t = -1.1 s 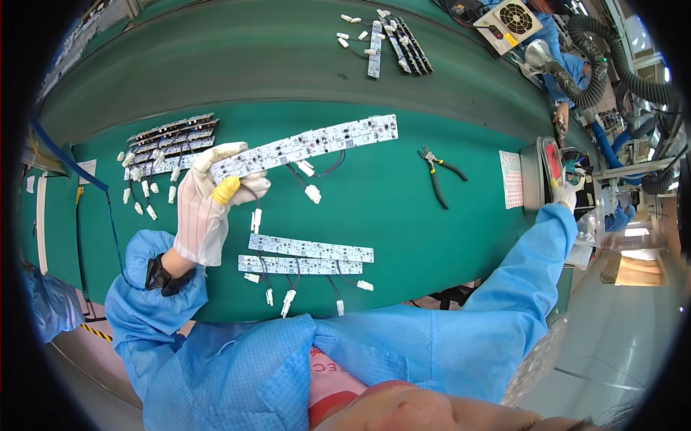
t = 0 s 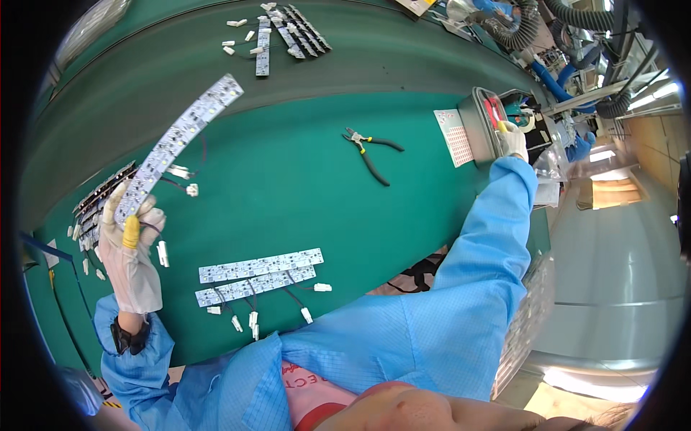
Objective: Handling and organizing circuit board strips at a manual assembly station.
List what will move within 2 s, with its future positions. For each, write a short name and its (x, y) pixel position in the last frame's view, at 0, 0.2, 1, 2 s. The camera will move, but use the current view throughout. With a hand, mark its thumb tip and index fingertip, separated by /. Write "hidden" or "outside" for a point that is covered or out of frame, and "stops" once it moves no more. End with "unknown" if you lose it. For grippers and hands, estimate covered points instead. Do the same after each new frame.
white LED circuit board strip with wires: (173, 141) (148, 125) (129, 138) (120, 144)
bunch of LED circuit board strips: (292, 34) (292, 34) (244, 32) (209, 199)
left hand: (127, 215)/(129, 183) (112, 201)/(115, 171) (99, 212)/(97, 194) (94, 227)/(101, 188)
right hand: (497, 125)/(498, 121) (503, 122)/(505, 116) (256, 51)/(264, 10) (290, 201)/(265, 194)

